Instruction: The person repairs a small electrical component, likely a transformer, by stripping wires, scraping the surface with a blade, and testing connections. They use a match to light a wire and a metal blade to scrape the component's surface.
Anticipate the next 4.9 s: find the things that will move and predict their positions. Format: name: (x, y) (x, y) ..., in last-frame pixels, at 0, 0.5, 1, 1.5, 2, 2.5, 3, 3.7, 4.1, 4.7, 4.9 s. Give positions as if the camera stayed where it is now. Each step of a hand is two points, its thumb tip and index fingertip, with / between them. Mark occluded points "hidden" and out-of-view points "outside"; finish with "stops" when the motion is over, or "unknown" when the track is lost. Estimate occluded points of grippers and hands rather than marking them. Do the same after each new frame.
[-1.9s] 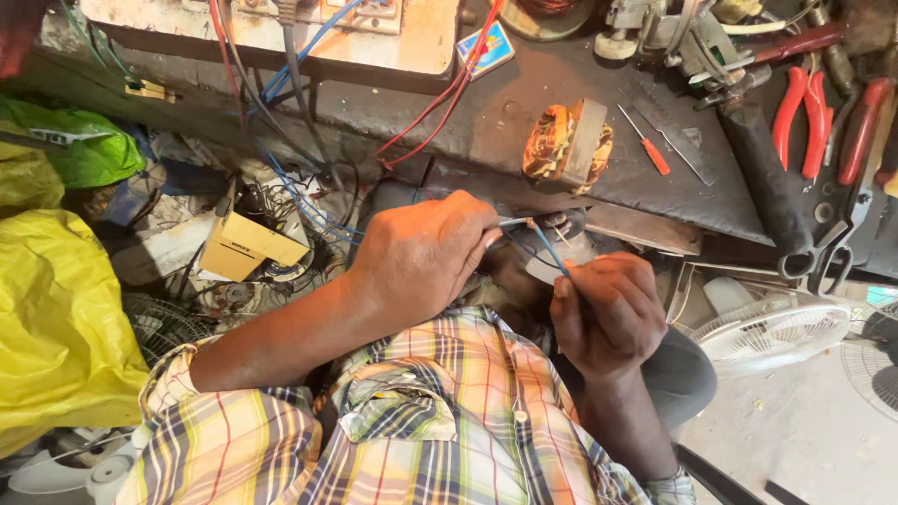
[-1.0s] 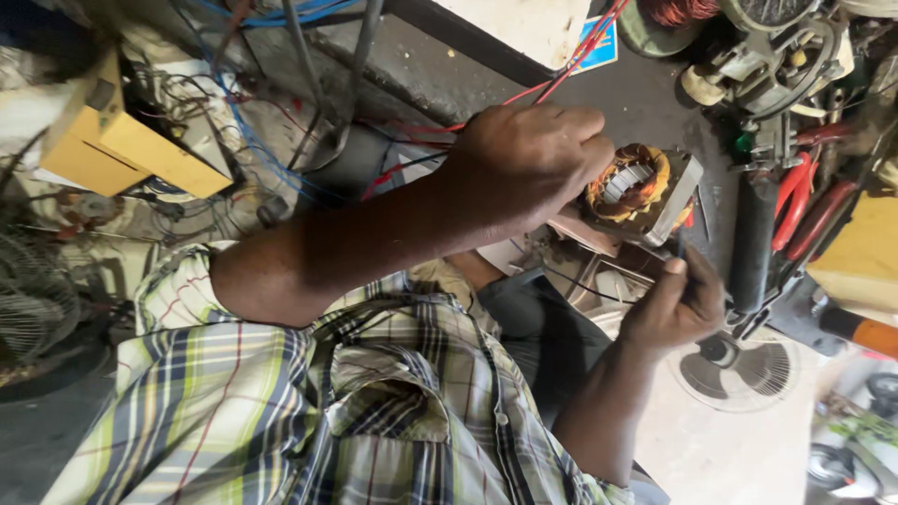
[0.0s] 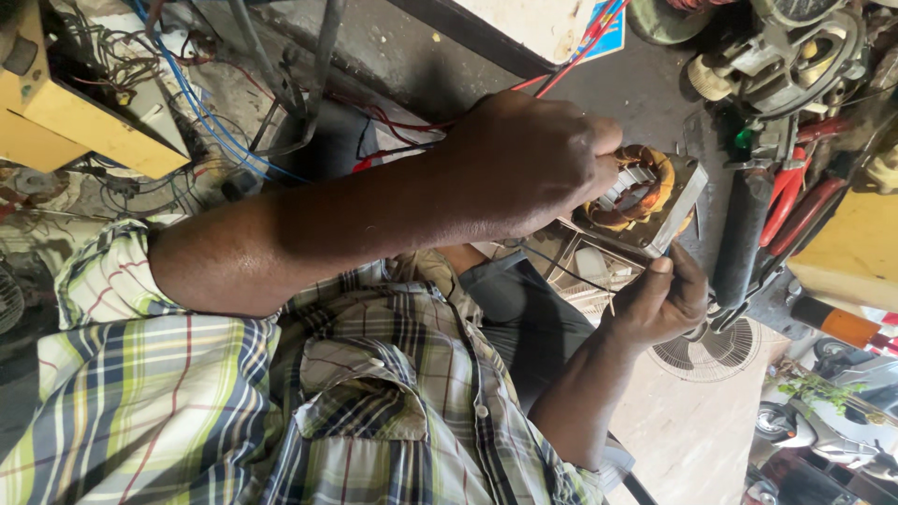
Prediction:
blue test probe with black lead: (665, 252) (659, 245) (663, 219) (665, 247) (653, 248) (661, 223) (660, 222) (659, 223) (654, 223) (664, 222) (663, 222)
left hand: (572, 190)/(568, 183) (565, 198)/(565, 178) (583, 187)/(584, 170) (568, 185)/(591, 171) (560, 153)/(587, 142) (561, 162)/(592, 151) stops
right hand: (666, 264)/(671, 248) (663, 260)/(667, 244) (660, 254)/(665, 242) (662, 270)/(671, 263) (644, 273)/(656, 266) (635, 253)/(664, 244) (635, 250)/(662, 243) (634, 250)/(659, 244) (632, 250)/(654, 245) (639, 248)/(665, 244) (638, 247)/(666, 241)

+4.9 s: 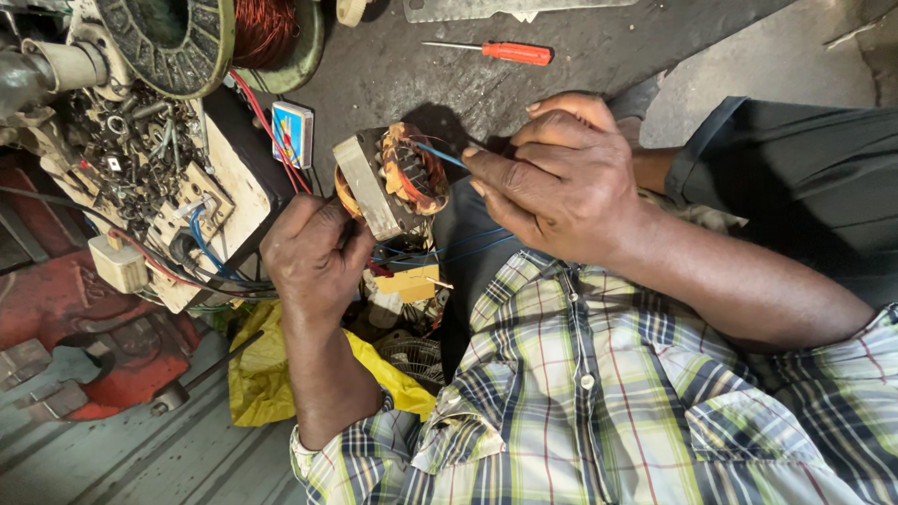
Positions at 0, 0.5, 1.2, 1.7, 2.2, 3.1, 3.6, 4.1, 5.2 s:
blue test probe with black lead: (441, 154) (441, 154) (441, 159) (471, 242) (456, 285) (443, 275) (447, 269) (512, 160) (499, 158)
left hand: (361, 219)/(352, 200) (361, 221)/(351, 206) (360, 217)/(348, 200) (358, 218)/(342, 210) (353, 218)/(333, 211) (354, 224)/(335, 213) (354, 222)/(338, 207) (355, 218)/(341, 207) (360, 215)/(344, 201)
right hand: (479, 179)/(469, 156) (478, 181)/(470, 157) (480, 184)/(476, 162) (508, 241)/(506, 234) (491, 297)/(475, 277) (479, 298)/(469, 268) (484, 289)/(475, 262) (533, 174)/(543, 166) (528, 174)/(534, 159)

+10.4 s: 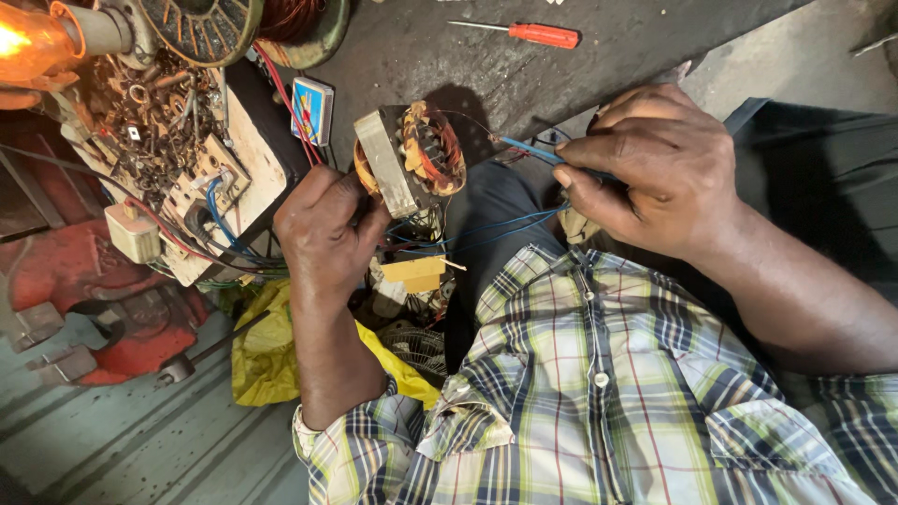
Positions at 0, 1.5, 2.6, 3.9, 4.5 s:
blue test probe with black lead: (529, 149) (532, 152) (530, 153) (466, 275) (437, 259)
left hand: (376, 200)/(367, 179) (378, 200)/(368, 193) (378, 200)/(367, 194) (370, 222)/(341, 215) (363, 219)/(336, 219)
right hand: (559, 171)/(571, 148) (560, 176)/(572, 156) (561, 176)/(572, 156) (522, 277)/(481, 268) (493, 260)/(448, 257)

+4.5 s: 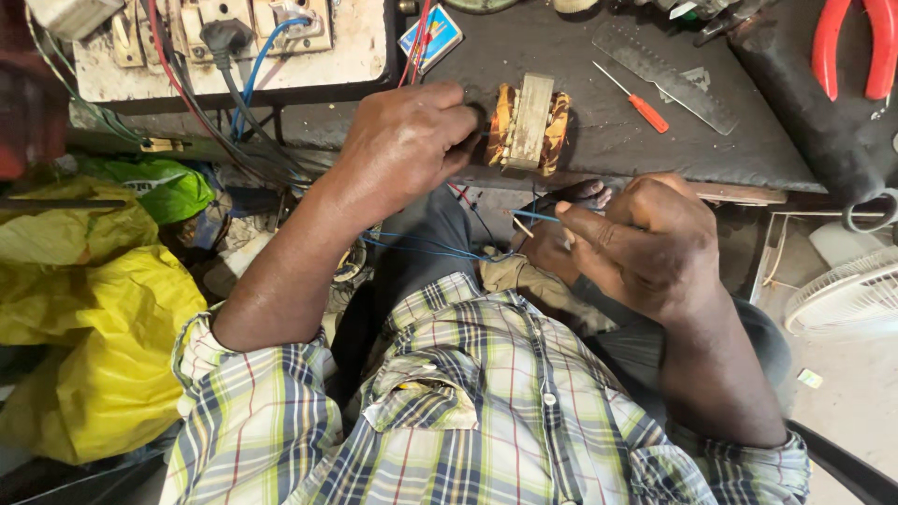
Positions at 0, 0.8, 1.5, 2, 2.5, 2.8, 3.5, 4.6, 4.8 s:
blue test probe with black lead: (536, 216) (649, 212) (630, 217) (621, 177) (612, 173) (613, 176) (630, 189) hidden hidden
left hand: (465, 153)/(453, 136) (468, 155)/(459, 134) (471, 151)/(458, 133) (467, 157)/(459, 130) (475, 149)/(469, 127) (476, 143)/(470, 128) (482, 141)/(478, 127) (712, 345)/(733, 277) (474, 178)/(419, 111)
right hand: (575, 242)/(565, 216) (666, 232)/(680, 220) (643, 239)/(657, 223) (635, 202)/(646, 183) (627, 200)/(639, 180) (628, 203)/(640, 180) (642, 217)/(653, 200) (616, 337)/(647, 312) (674, 286)/(717, 253)

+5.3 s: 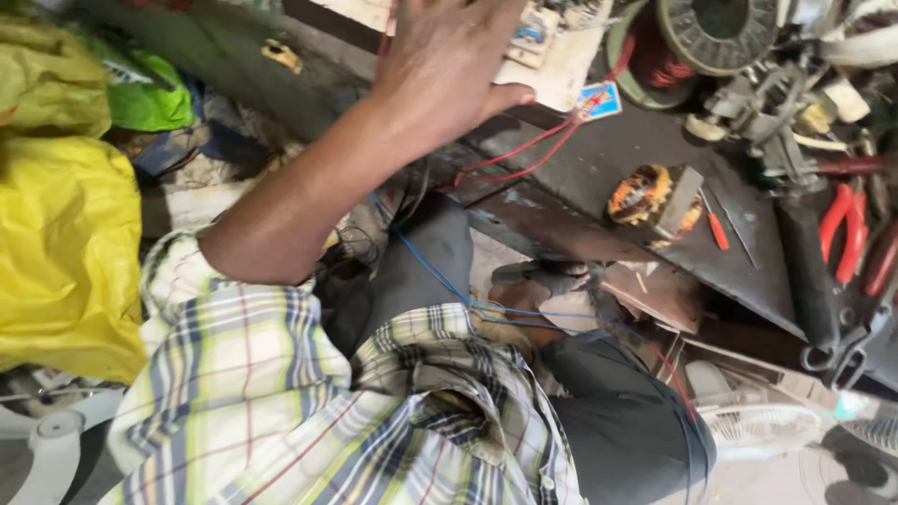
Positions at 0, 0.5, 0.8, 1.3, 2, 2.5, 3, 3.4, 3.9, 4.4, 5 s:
copper-wound stator coil with steel core: (657, 201) (657, 201) (657, 201) (623, 220) (635, 207) (648, 201) (658, 197) (659, 200) stops
left hand: (533, 96)/outside (523, 86)/outside (574, 229)/(654, 151) (568, 254)/(639, 185) (576, 231)/(616, 159) (579, 215)/(619, 176) (588, 211)/(621, 180) (586, 215)/(622, 185) (590, 216)/(622, 184) (598, 219)/(621, 190) (598, 225)/(614, 199)
right hand: (761, 388)/(801, 379) outside outside (572, 338)/(602, 315) (593, 272)/(650, 246) (627, 243)/(663, 222) (612, 257)/(639, 246) (618, 233)/(633, 223) (622, 237)/(631, 224) (624, 242)/(628, 232) (622, 245)/(628, 237)

